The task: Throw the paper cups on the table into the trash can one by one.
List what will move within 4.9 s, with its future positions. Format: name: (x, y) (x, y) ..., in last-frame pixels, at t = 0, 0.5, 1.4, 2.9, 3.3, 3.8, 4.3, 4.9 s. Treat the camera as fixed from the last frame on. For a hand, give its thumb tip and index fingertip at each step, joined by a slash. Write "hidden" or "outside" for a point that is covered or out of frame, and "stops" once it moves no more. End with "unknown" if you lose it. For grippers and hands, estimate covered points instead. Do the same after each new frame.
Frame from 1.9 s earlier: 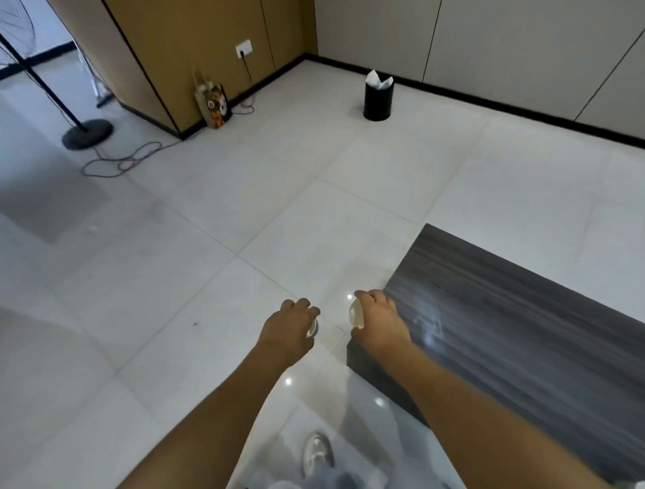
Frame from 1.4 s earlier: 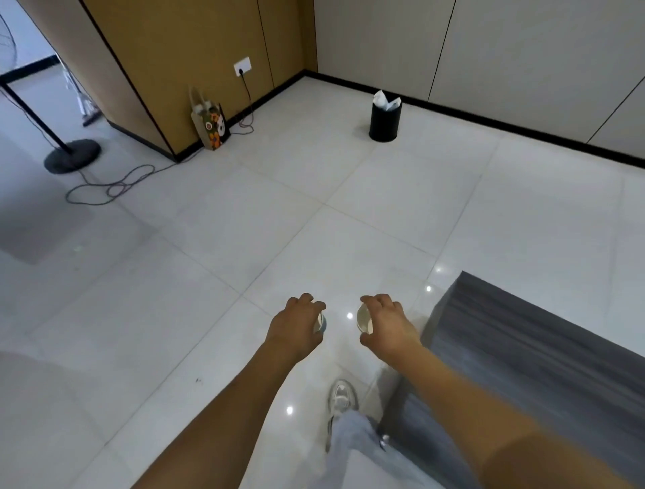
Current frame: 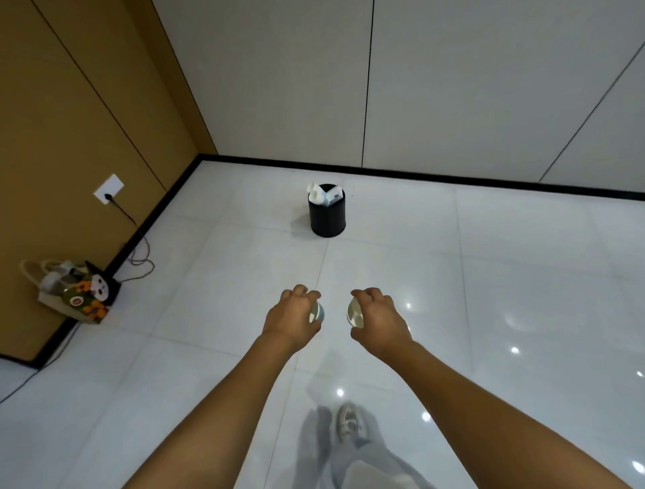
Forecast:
white and blue paper cup: (316, 313) (282, 194) (285, 103) (297, 137) (304, 165) (314, 179) stops
white and blue paper cup: (356, 313) (314, 199) (305, 118) (298, 157) (307, 179) (313, 193) stops
left hand: (317, 316)/(317, 290) (283, 204)/(285, 190) (286, 115)/(291, 109) (295, 148)/(307, 147) (301, 174)/(311, 173) (306, 188)/(314, 187) (307, 190)/(317, 188) (291, 147)/(302, 151)
right hand: (356, 328)/(355, 290) (315, 209)/(316, 186) (301, 121)/(310, 113) (294, 158)/(307, 160) (304, 179)/(314, 182) (308, 194)/(319, 194) (307, 193)/(320, 194) (281, 155)/(292, 161)

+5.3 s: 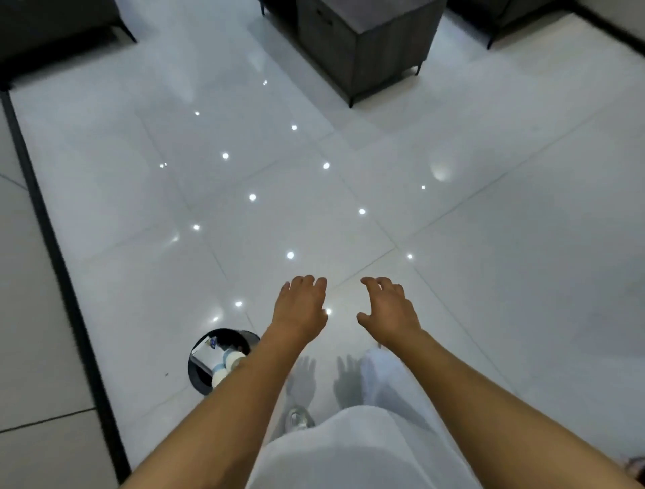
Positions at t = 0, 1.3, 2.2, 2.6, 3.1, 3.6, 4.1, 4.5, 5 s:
left hand: (323, 303)/(322, 278) outside outside outside outside outside outside outside outside
right hand: (358, 311)/(364, 277) (545, 6)/outside outside outside outside outside outside outside outside

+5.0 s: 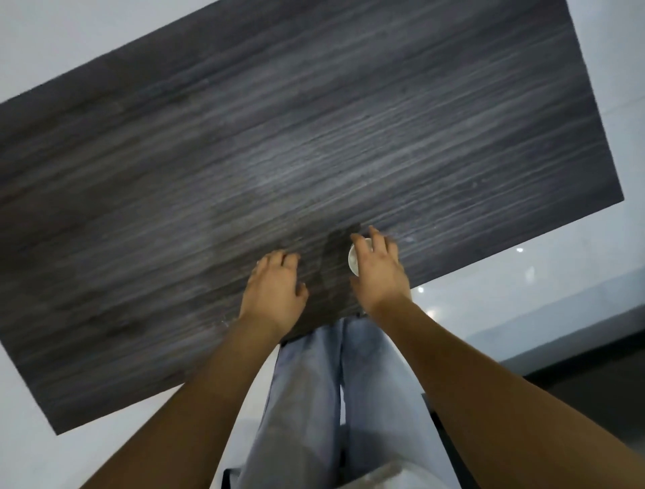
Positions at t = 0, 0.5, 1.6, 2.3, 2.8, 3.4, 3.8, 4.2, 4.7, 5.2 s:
white and blue paper cup: (359, 258) (313, 293) outside outside outside outside hidden hidden hidden outside
left hand: (302, 278)/(297, 248) (265, 308)/(251, 274) outside outside outside unknown
right hand: (357, 276)/(356, 231) (318, 311)/(299, 264) outside outside outside unknown

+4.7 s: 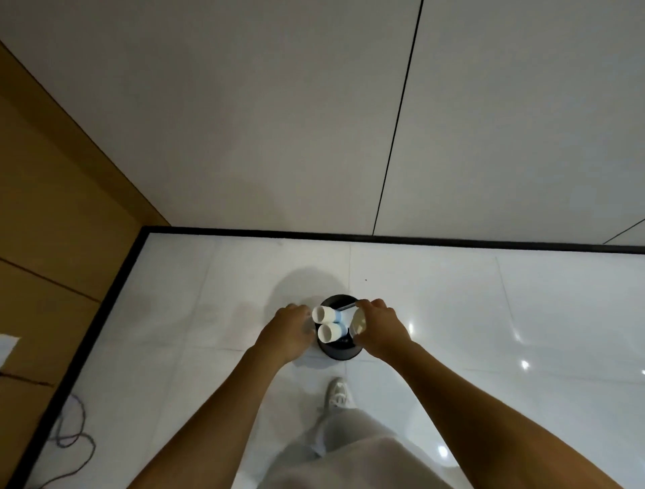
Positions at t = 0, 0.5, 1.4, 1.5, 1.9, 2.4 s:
white and blue paper cup: (358, 323) (343, 266) (295, 301) (293, 304) (309, 315) (324, 329)
left hand: (311, 327)/(307, 315) (303, 250)/(308, 242) (269, 266)/(284, 263) (273, 270)/(288, 268) (298, 285)/(311, 284) (309, 300)/(318, 299)
right hand: (355, 336)/(358, 304) (336, 272)/(351, 253) (282, 297)/(309, 300) (282, 301)/(308, 303) (302, 312)/(323, 316) (317, 326)/(333, 329)

